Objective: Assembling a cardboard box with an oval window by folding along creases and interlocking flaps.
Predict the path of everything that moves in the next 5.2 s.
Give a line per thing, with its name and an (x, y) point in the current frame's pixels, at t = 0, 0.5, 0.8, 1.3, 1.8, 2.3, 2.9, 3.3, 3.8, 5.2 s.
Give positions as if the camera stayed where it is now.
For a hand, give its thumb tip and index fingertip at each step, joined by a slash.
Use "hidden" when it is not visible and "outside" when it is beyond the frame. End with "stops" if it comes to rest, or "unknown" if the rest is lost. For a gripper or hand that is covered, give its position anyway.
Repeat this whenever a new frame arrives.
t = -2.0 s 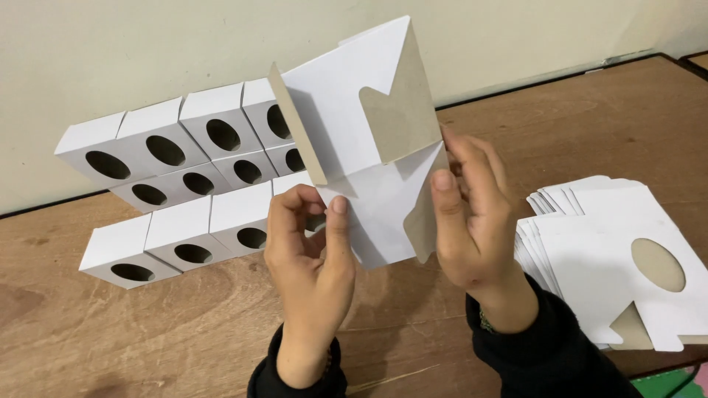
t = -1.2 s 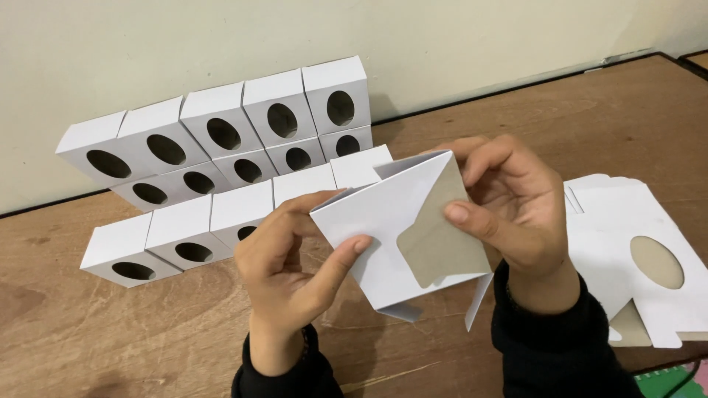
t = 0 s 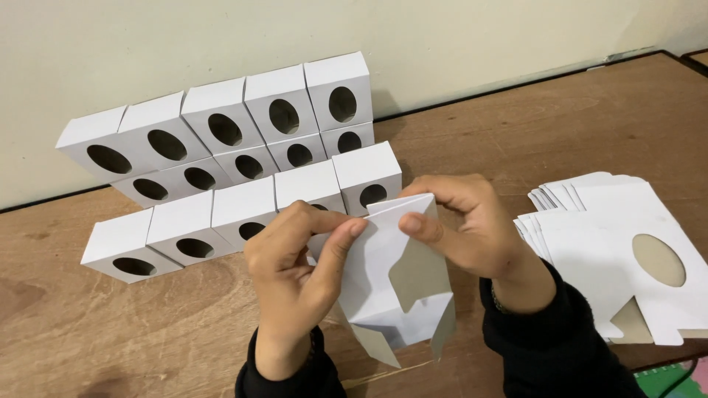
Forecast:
white cardboard box with oval window: (393, 271) (360, 230) (319, 226) (345, 212) (418, 181) (389, 195) (414, 258) (409, 293) (416, 281) (356, 246)
left hand: (358, 219)/(354, 230) (314, 197)/(302, 207) (238, 186)/(242, 187) (241, 186)/(253, 216) (372, 228)/(334, 201) (353, 229)/(323, 212) (383, 247)/(341, 215) (406, 255)/(408, 254) (402, 240)/(408, 237) (249, 173)/(284, 163)
right hand: (403, 219)/(398, 222) (427, 181)/(408, 168) (396, 219)/(391, 217) (426, 211)/(432, 214) (490, 150)/(487, 151) (466, 188)/(480, 163) (462, 205)/(462, 212) (420, 233)/(423, 251) (406, 232)/(402, 231) (410, 213)/(405, 194)

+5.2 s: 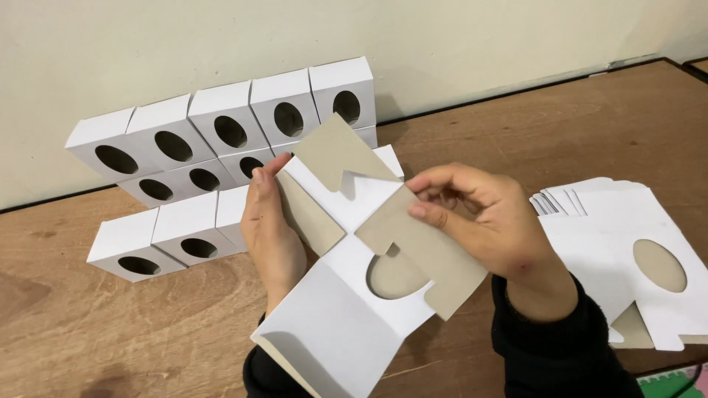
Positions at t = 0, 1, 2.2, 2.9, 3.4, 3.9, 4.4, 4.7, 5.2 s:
white cardboard box with oval window: (360, 243) (376, 218) (405, 241) (407, 210) (355, 205) (329, 216) (362, 230) (374, 241) (429, 181)
left hand: (256, 170)/(291, 161) (332, 234)/(318, 209) (320, 198)/(344, 229) (411, 277)/(348, 167) (357, 256)/(322, 274) (333, 257)/(337, 228) (308, 235)/(335, 192) (296, 198)/(355, 190) (410, 285)/(370, 188)
right hand: (413, 211)/(409, 193) (432, 275)/(446, 202) (421, 184)/(440, 223) (466, 224)/(425, 143) (431, 254)/(432, 140) (421, 295)/(407, 175) (406, 212)/(437, 149) (434, 223)/(430, 171) (496, 149)/(488, 136)

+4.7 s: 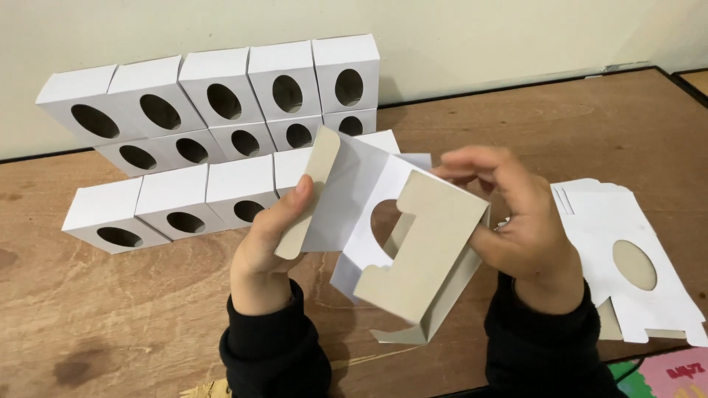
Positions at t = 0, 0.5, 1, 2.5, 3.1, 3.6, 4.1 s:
white cardboard box with oval window: (387, 227) (446, 170) (425, 199) (400, 210) (405, 222) (408, 216) (410, 212)
left hand: (312, 178)/(368, 173) (421, 272)/(385, 172) (373, 226)/(368, 179) (379, 238)/(405, 203) (419, 234)/(413, 205) (409, 211)/(406, 195) (387, 194)/(361, 228)
right hand: (448, 213)/(449, 160) (515, 143)/(507, 129) (480, 200)/(482, 176) (440, 221)/(437, 179) (441, 257)/(426, 165) (452, 230)/(430, 184) (438, 172)/(448, 198)

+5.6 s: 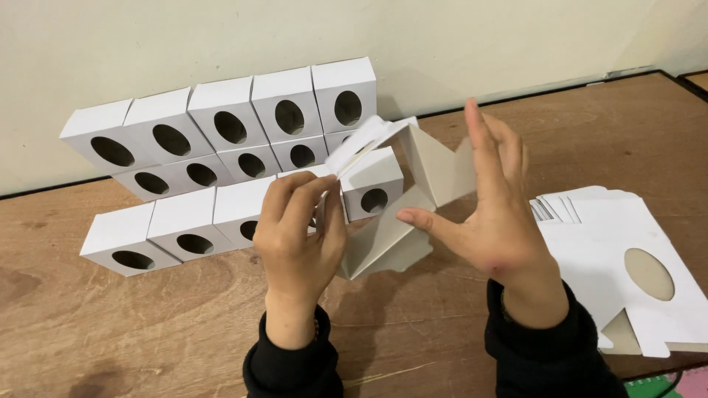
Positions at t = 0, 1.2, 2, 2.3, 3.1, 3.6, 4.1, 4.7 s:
white cardboard box with oval window: (393, 199) (422, 209) (421, 233) (414, 231) (379, 224) (379, 226) (382, 228) (386, 233)
left hand: (328, 183)/(328, 181) (388, 198)/(359, 163) (399, 221)/(371, 162) (393, 216)/(373, 161) (371, 215)/(351, 167) (370, 217)/(338, 169) (374, 221)/(342, 166) (375, 231)/(345, 170)
right hand: (402, 217)/(472, 101) (448, 176)/(473, 113) (457, 189)/(476, 142) (467, 188)/(481, 159) (443, 212)/(444, 218) (435, 226)/(424, 239) (458, 217)/(422, 230) (466, 207)/(431, 228)

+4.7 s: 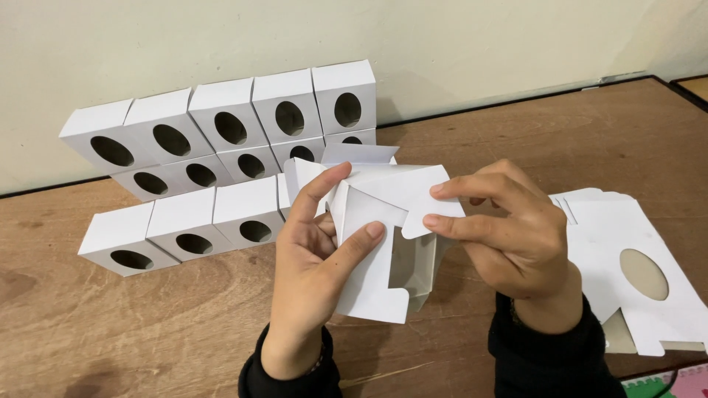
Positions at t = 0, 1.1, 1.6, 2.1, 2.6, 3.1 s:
white cardboard box with oval window: (387, 230) (394, 229) (376, 210) (383, 196) (385, 193) (399, 197)
left hand: (376, 228)/(347, 169) (389, 220)/(351, 160) (380, 218)/(345, 154) (381, 230)/(360, 172) (386, 229)/(364, 178) (405, 240)/(376, 183)
right hand: (465, 204)/(431, 225) (437, 219)/(415, 222) (443, 219)/(443, 183) (437, 212)/(449, 211) (446, 200)/(454, 206) (449, 221)/(459, 205)

